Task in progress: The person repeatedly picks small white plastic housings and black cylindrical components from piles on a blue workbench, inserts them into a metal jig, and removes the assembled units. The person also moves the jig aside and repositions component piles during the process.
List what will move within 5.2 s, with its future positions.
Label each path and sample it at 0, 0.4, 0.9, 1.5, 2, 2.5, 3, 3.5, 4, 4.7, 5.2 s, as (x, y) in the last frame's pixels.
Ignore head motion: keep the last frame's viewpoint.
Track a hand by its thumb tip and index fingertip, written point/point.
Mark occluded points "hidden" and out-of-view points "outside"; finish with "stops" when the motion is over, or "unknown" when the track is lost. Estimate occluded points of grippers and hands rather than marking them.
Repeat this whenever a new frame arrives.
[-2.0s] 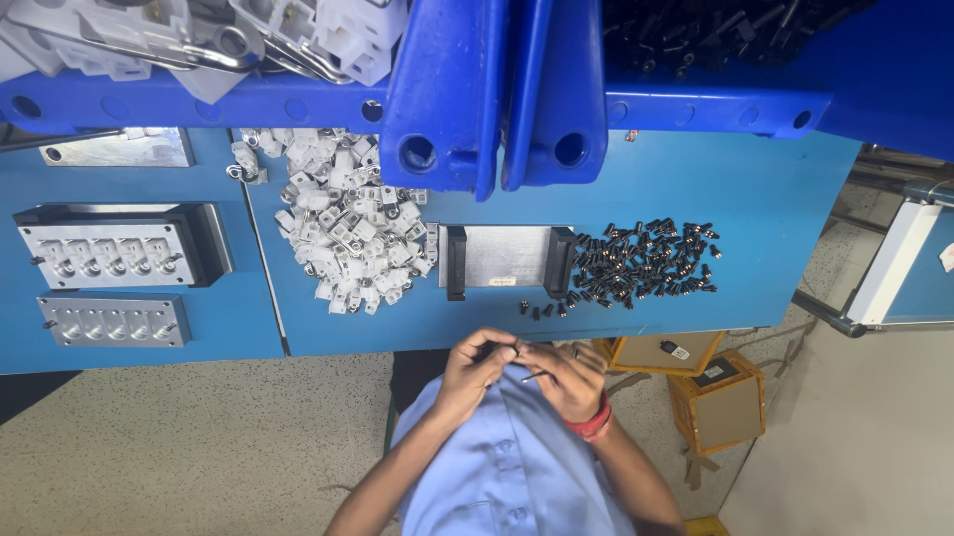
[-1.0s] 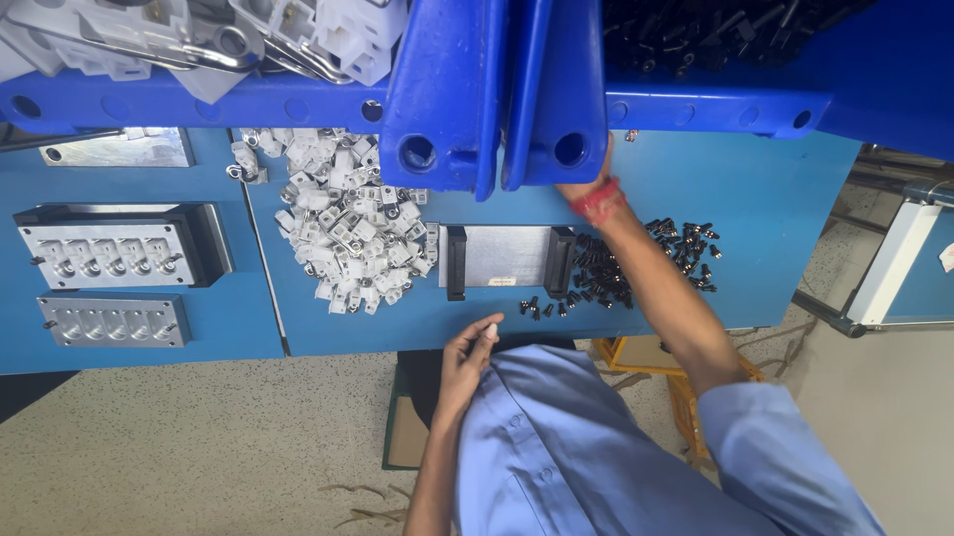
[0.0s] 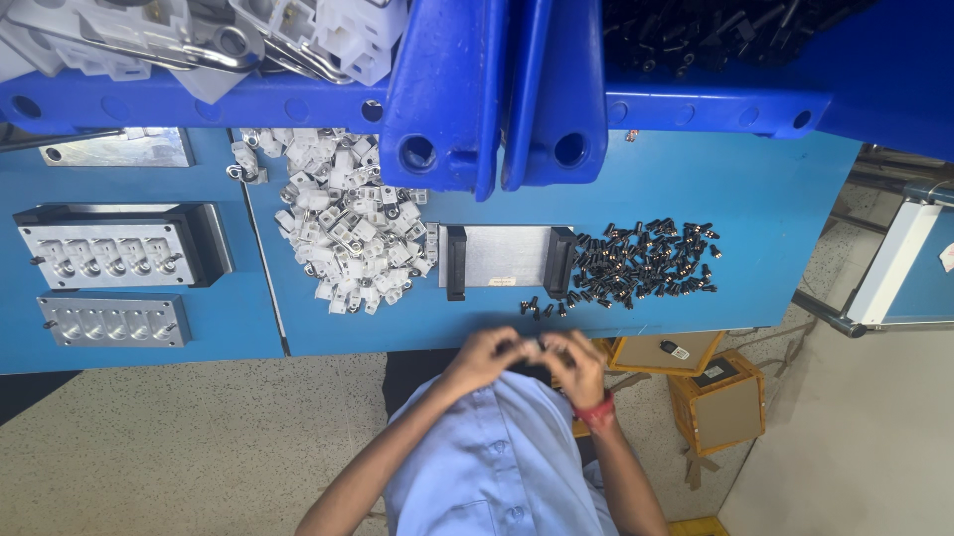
thin black pin tool: (563, 357) (591, 262) (583, 208) (536, 387) (589, 318) (603, 179) (586, 316) (556, 388) (607, 307) (574, 351) (550, 384)
handful of black cylindrical components: (504, 347) (463, 339) (459, 350) (488, 363) (513, 332) (470, 342) (475, 341) (506, 363) (488, 345) (493, 351) (496, 356)
left hand: (525, 349)/(518, 353) (451, 326)/(470, 318) (480, 343)/(484, 335) (514, 384)/(518, 351) (535, 333)/(533, 327) (497, 329)/(499, 317) (495, 335)/(502, 330) (530, 379)/(525, 370) (506, 340)/(514, 324) (495, 343)/(488, 333) (521, 378)/(518, 358)
right hand: (540, 349)/(547, 333) (562, 253)/(570, 239) (560, 202)/(557, 199) (514, 384)/(516, 366) (561, 314)/(575, 295) (574, 179)/(583, 167) (566, 308)/(548, 302) (535, 384)/(537, 366) (579, 295)/(595, 282) (549, 273)/(538, 259) (524, 385)/(527, 369)

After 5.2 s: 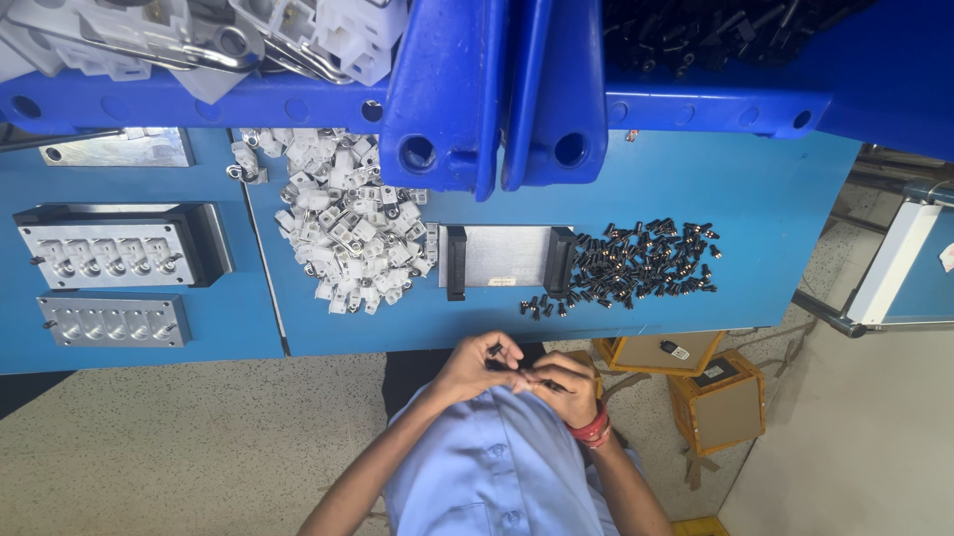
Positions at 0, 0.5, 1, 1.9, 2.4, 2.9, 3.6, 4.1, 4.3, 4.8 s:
thin black pin tool: (550, 384) (571, 323) (561, 343) (543, 379) (570, 310) (661, 133) (517, 390) hidden hidden hidden
handful of black cylindrical components: (496, 356) (471, 332) (463, 345) hidden hidden hidden hidden hidden hidden hidden
left hand: (521, 378)/(518, 358) (482, 326)/(490, 310) (491, 340)/(488, 326) (503, 384)/(513, 337) (487, 329)/(493, 314) (486, 329)/(487, 316) (488, 368)/(485, 342) (690, 227)/(697, 166) (769, 51)/outside (688, 194)/(695, 193)
right hand: (524, 385)/(527, 368) (539, 314)/(558, 297) (562, 150)/(576, 146) (512, 384)/(511, 371) (552, 304)/(550, 296) (630, 112)/(646, 115) (504, 382)/(503, 368) (537, 335)/(545, 317) (569, 322)/(572, 304) (633, 152)/(655, 144)

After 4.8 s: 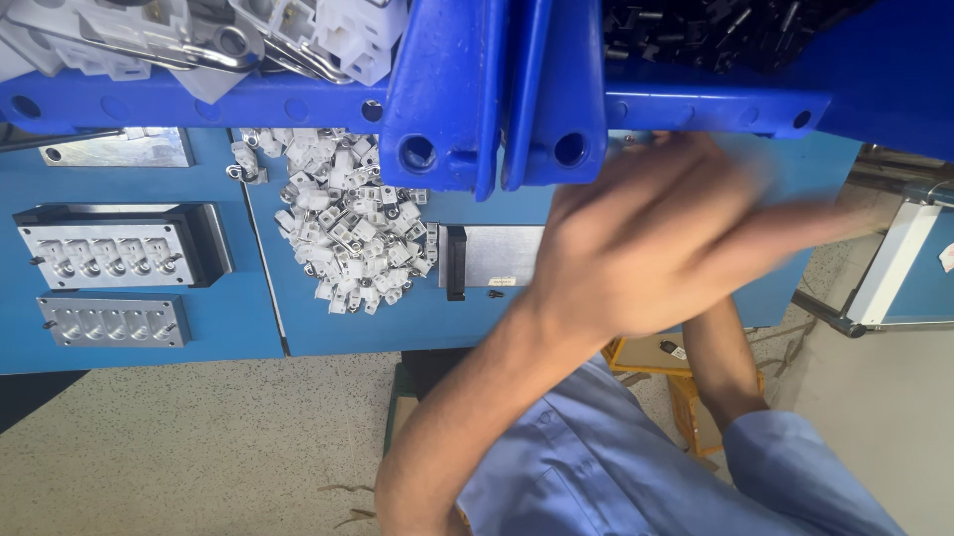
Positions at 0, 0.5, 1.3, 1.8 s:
thin black pin tool: hidden (656, 158) (627, 208) (610, 237)
left hand: (689, 193)/(696, 192) (484, 336)/(492, 333) (499, 357)/(512, 350) (472, 376)/(483, 362)
right hand: (633, 152)/(655, 144) (631, 158)/(634, 143) (592, 226)/(556, 219) (583, 237)/(585, 224)

